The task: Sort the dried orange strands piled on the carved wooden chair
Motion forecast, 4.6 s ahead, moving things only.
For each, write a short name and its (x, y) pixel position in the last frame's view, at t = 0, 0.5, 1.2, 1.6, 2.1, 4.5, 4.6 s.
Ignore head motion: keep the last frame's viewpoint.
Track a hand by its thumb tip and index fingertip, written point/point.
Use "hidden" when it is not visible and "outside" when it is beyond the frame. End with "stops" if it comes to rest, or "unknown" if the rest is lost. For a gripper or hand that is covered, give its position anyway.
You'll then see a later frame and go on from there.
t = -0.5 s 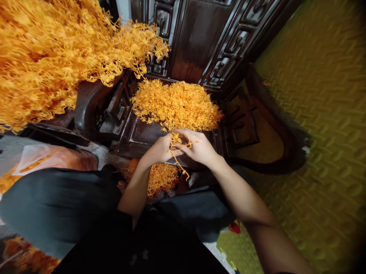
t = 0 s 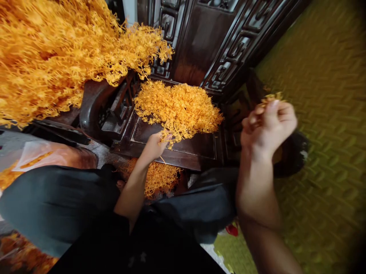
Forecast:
small orange sprig: (177, 144) (178, 144) (158, 133) (161, 137) (158, 138) hidden hidden
right hand: (197, 122)/(196, 122) (198, 131)/(197, 136) (195, 152)/(198, 160) (207, 127)/(206, 124) (166, 134)/(174, 140) (141, 52)/(135, 32) (139, 70)/(131, 48)

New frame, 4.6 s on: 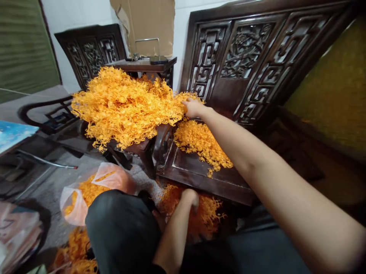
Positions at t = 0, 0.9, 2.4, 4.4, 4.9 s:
tangled bunch of orange strands: (182, 104) hidden (266, 70) (280, 46) (257, 134)
left hand: (207, 216)/(202, 206) (174, 112)/(170, 106) (149, 120)/(137, 98) (148, 100)/(122, 66) (245, 144)/(241, 145)

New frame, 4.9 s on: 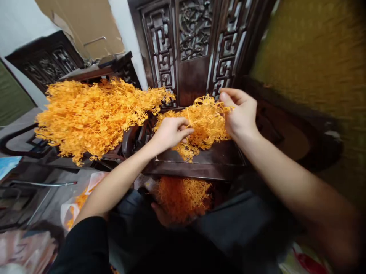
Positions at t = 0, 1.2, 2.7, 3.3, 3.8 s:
tangled bunch of orange strands: (205, 118) (195, 153) (201, 146) (193, 139) (189, 139)
left hand: (194, 130)/(192, 132) (194, 122)/(199, 119) (191, 143)/(194, 139) (198, 137)/(195, 140) (180, 133)/(181, 136)
right hand: (219, 95)/(218, 92) (193, 154)/(191, 152) (212, 129)/(206, 119) (190, 150)/(190, 136) (201, 150)/(193, 149)

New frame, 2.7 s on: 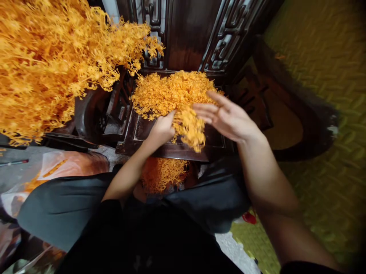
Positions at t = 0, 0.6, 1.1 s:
tangled bunch of orange strands: (189, 127) (182, 119) (174, 117)
left hand: (178, 123)/(181, 117) (188, 116)/(184, 119) (165, 108)/(166, 112)
right hand: (215, 109)/(203, 92) (178, 134)/(179, 116) (193, 137)/(182, 134)

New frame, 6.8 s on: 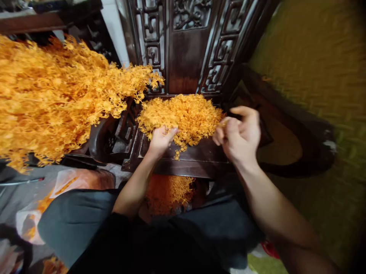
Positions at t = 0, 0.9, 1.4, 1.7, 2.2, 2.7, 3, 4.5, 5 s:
tangled bunch of orange strands: (172, 126) (187, 138) (187, 139) (188, 140) (175, 139) (179, 143) (183, 138) (189, 144) (189, 142)
left hand: (179, 127)/(175, 134) (194, 141)/(188, 150) (185, 134)/(176, 152) (188, 136)/(179, 152) (170, 137)/(156, 153) (173, 145)/(160, 159) (178, 148)/(165, 161) (185, 148)/(171, 160) (181, 148)/(167, 161)

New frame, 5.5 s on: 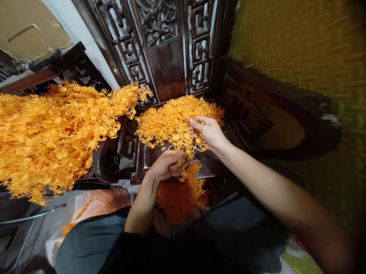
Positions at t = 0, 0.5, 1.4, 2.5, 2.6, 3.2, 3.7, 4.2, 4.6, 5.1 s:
tangled bunch of orange strands: (185, 145) (185, 148) (186, 152) (176, 146) (180, 143) (184, 147) (184, 153) (190, 150) (186, 152) (182, 150)
left hand: (182, 155)/(172, 169) (180, 158)/(173, 173) (180, 155)/(172, 170) (171, 151)/(165, 167) (176, 152)/(170, 168) (183, 157)/(175, 170) (187, 158)/(178, 169) (186, 160)/(178, 173) (183, 162)/(174, 174) (179, 158)/(170, 171)
right hand: (190, 114)/(194, 119) (190, 120)/(185, 130) (176, 128)/(178, 134) (206, 118)/(206, 116) (196, 123)/(195, 125) (206, 111)/(211, 115) (182, 135)/(189, 141) (193, 124)/(193, 122) (201, 100)/(211, 109) (186, 114)/(196, 120)

